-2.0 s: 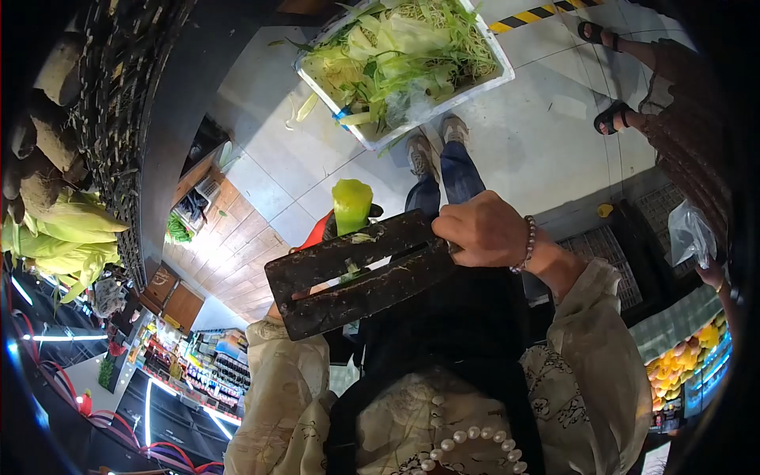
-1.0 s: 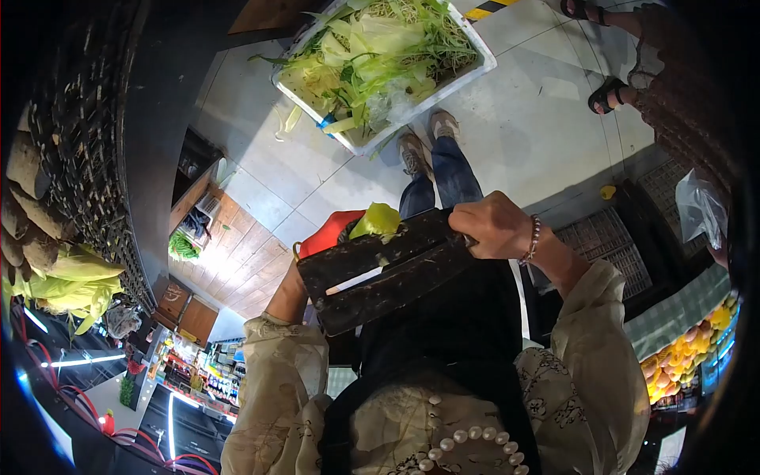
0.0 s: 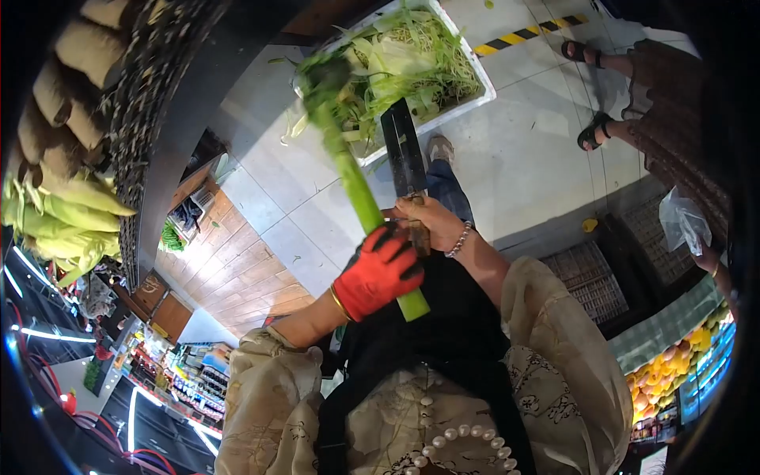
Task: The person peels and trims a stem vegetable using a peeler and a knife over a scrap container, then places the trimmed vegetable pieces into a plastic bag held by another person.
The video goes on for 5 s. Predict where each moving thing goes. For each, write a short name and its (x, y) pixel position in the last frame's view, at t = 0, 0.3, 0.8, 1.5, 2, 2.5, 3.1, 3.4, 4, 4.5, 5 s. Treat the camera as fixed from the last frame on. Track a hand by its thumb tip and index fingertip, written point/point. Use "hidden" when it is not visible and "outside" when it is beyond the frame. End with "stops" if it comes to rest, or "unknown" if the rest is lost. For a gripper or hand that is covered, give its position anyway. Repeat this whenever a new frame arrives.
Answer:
green celtuce stem: (366, 208) (386, 224) (358, 243) (370, 220) (371, 217) (371, 223) (369, 225) (370, 227) (370, 223) (360, 233) (369, 230)
dark slotted peeler knife: (405, 152) (417, 146) (427, 129) (416, 130) (373, 190) (370, 196) (373, 200) (410, 138) (395, 153) (366, 211) (392, 125)
left hand: (403, 281)/(417, 273) (369, 278)/(379, 264) (365, 239)/(372, 212) (368, 230)/(383, 227) (357, 204)/(379, 205) (359, 207)/(376, 212) (350, 216)/(376, 222) (341, 234)/(369, 237) (350, 217)/(378, 220) (347, 222)/(371, 224) (349, 226)/(384, 219)
right hand: (400, 199)/(394, 206) (386, 210)/(377, 203) (437, 192)/(445, 183) (438, 149)/(442, 143) (421, 202)/(423, 194) (425, 202)/(425, 194) (423, 207)/(425, 198) (440, 161)/(444, 156) (432, 178)/(434, 169) (424, 216)/(422, 208) (387, 172)/(393, 179)

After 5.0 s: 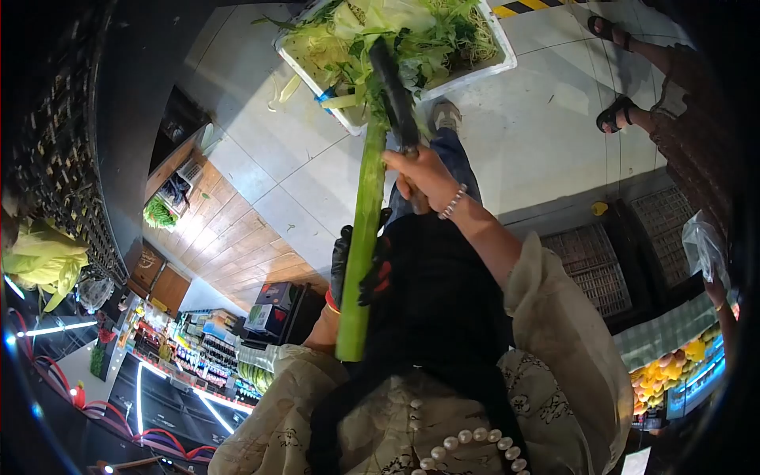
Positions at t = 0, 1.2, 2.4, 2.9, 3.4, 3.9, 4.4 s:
green celtuce stem: (363, 232) (351, 236) (361, 239) (361, 233) (366, 244) (351, 242) (351, 237)
dark slotted peeler knife: (394, 97) (376, 138) (351, 206) (394, 98) (372, 110) (403, 105) (378, 133)
left hand: (339, 229)/(382, 219) (331, 221)/(358, 218) (342, 198)/(370, 205) (341, 224)/(365, 229) (353, 187)/(382, 202) (336, 201)/(367, 227) (336, 209)/(364, 209)
right hand: (387, 157)/(395, 166) (429, 149)/(429, 136) (420, 212)/(421, 205) (418, 142)/(426, 131) (404, 166)/(411, 158) (440, 142)/(444, 130) (434, 150)/(435, 142)

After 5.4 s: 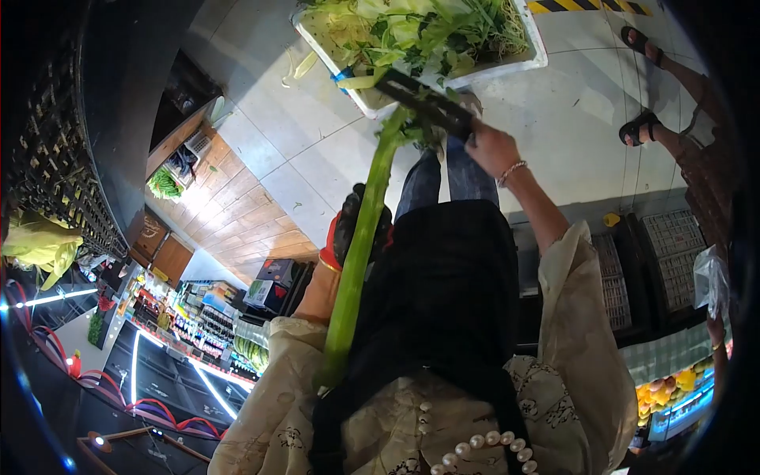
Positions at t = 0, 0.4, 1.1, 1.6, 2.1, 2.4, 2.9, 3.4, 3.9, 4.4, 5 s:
green celtuce stem: (362, 243) (353, 241) (353, 245) (352, 240) (350, 234) (352, 223) (351, 225) (344, 238) (343, 248) (340, 244) (340, 238)
dark slotted peeler knife: (425, 103) (400, 118) (346, 245) (372, 135) (404, 87) (401, 88) (373, 153) (354, 199) (413, 106) (372, 156) (358, 164)
left hand: (352, 197)/(375, 205) (340, 194)/(366, 194) (342, 174)/(378, 163) (336, 183)/(375, 165) (340, 185)/(380, 172) (340, 178)/(366, 170) (343, 173)/(373, 174) (338, 170)/(362, 161) (341, 190)/(361, 194) (334, 202)/(357, 210) (321, 215)/(352, 214)
right hand: (467, 144)/(470, 135) (448, 151)/(449, 140) (423, 238)/(425, 231) (434, 167)/(434, 158) (453, 122)/(454, 111) (449, 130)/(453, 115) (436, 171)/(437, 162) (431, 207)/(432, 197) (457, 158)/(462, 148) (440, 169)/(441, 160) (432, 193)/(433, 180)

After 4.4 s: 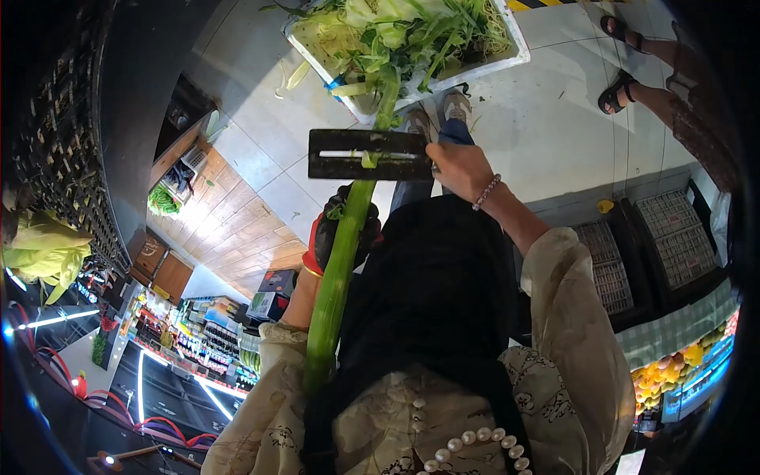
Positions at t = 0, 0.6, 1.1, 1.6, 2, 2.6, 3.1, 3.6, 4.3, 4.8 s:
green celtuce stem: (347, 237) (347, 232) (350, 234) (357, 243) (359, 291) (342, 292) (347, 295) (346, 299) (340, 300) (343, 291)
dark slotted peeler knife: (370, 156) (359, 164) (421, 87) (431, 78) (400, 64) (340, 314) (418, 153) (386, 171) (393, 166) (384, 167)
left hand: (339, 198)/(361, 204) (328, 211)/(357, 209) (324, 235)/(356, 221) (329, 258)/(359, 233) (341, 279)/(375, 252) (335, 220)/(357, 230) (344, 224)/(362, 240) (347, 215)/(380, 207) (332, 238)/(365, 219) (337, 242)/(365, 224)
right hand: (435, 164)/(436, 156) (429, 186)/(430, 174) (458, 124)/(461, 114) (458, 118)/(464, 111) (371, 147)/(382, 145) (420, 306)/(422, 300) (470, 197)/(475, 186) (460, 213)/(468, 205) (461, 212)/(467, 204) (453, 186)/(456, 175)

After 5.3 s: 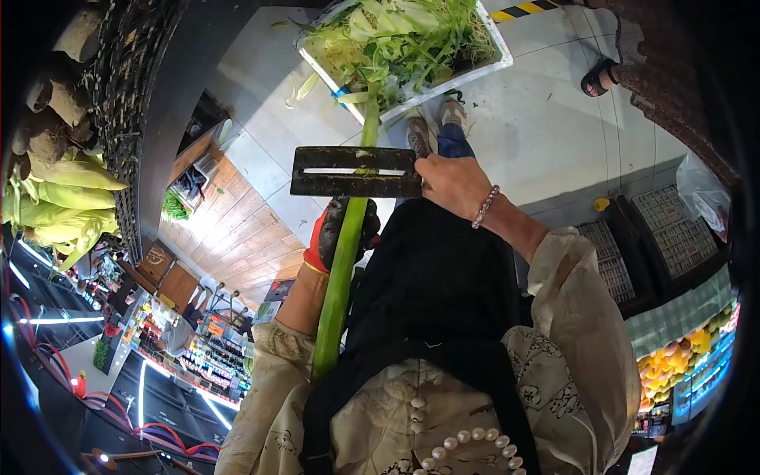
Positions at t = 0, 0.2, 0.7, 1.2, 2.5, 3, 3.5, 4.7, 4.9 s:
green celtuce stem: (348, 237) (351, 236) (346, 231) (348, 228) (349, 219) (360, 233) (347, 229) stops
dark slotted peeler knife: (356, 172) (384, 130) (376, 138) (380, 119) (421, 94) (394, 81) (353, 175) (391, 111) (349, 173)
left hand: (338, 196)/(364, 192) (343, 203)/(368, 185) (338, 193)/(358, 200) (337, 206)/(355, 208) (344, 202)/(351, 216) (347, 199)/(368, 190) (337, 196)/(358, 195) (334, 202)/(356, 190) (338, 203)/(352, 204)
right hand: (427, 181)/(428, 171) (438, 154)/(439, 144) (435, 165)/(439, 150) (437, 150)/(440, 137) (437, 135)/(443, 129) (373, 136)/(375, 136) (415, 186)/(419, 174) (436, 150)/(441, 137) (416, 178)/(417, 169)

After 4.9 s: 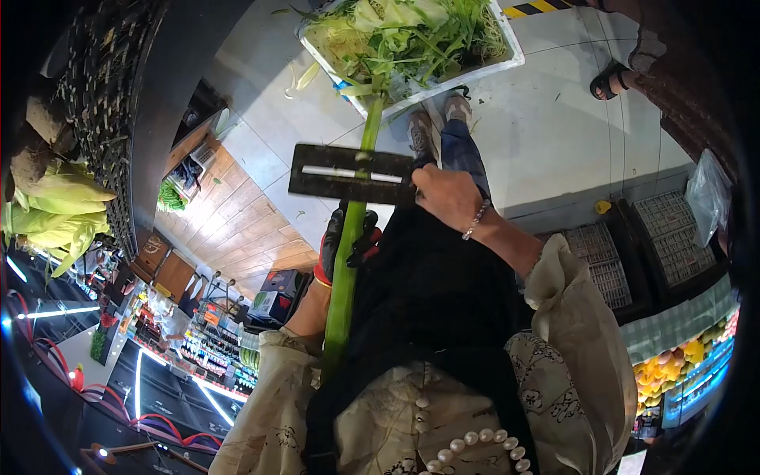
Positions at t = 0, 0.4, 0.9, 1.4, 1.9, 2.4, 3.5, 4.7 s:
green celtuce stem: (350, 234) (342, 240) (342, 241) (343, 243) (338, 239) (350, 231) (349, 208) (360, 175)
dark slotted peeler knife: (353, 176) (399, 102) (398, 104) (364, 151) (408, 105) (357, 163) (440, 153) (460, 17)
left hand: (341, 210)/(357, 211) (328, 215)/(346, 224) (322, 233)/(353, 222) (325, 234)/(350, 236) (325, 238)/(357, 219) (336, 250)/(352, 218) (350, 223)/(357, 191) (349, 219)/(355, 183)
right hand: (424, 184)/(425, 175) (446, 142)/(452, 132) (443, 144)/(447, 137) (424, 167)/(427, 160) (449, 144)/(457, 132) (447, 193)/(448, 173) (488, 189)/(494, 178) (461, 93)/(470, 94)

